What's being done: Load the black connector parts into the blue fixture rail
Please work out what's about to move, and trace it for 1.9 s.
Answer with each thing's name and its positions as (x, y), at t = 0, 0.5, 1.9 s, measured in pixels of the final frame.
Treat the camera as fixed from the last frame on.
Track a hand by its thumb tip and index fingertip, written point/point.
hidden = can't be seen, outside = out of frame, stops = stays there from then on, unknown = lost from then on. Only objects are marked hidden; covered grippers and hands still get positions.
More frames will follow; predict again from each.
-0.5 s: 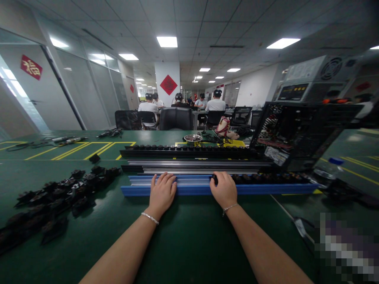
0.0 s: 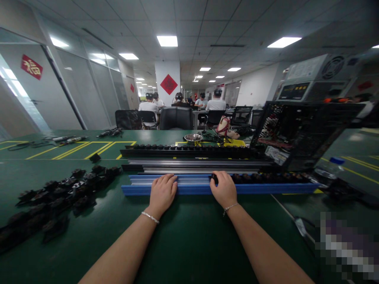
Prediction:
black connector part: (214, 179) (212, 180) (203, 179)
right hand: (214, 179)/(212, 174) (211, 179)/(210, 174) (209, 180)/(207, 183)

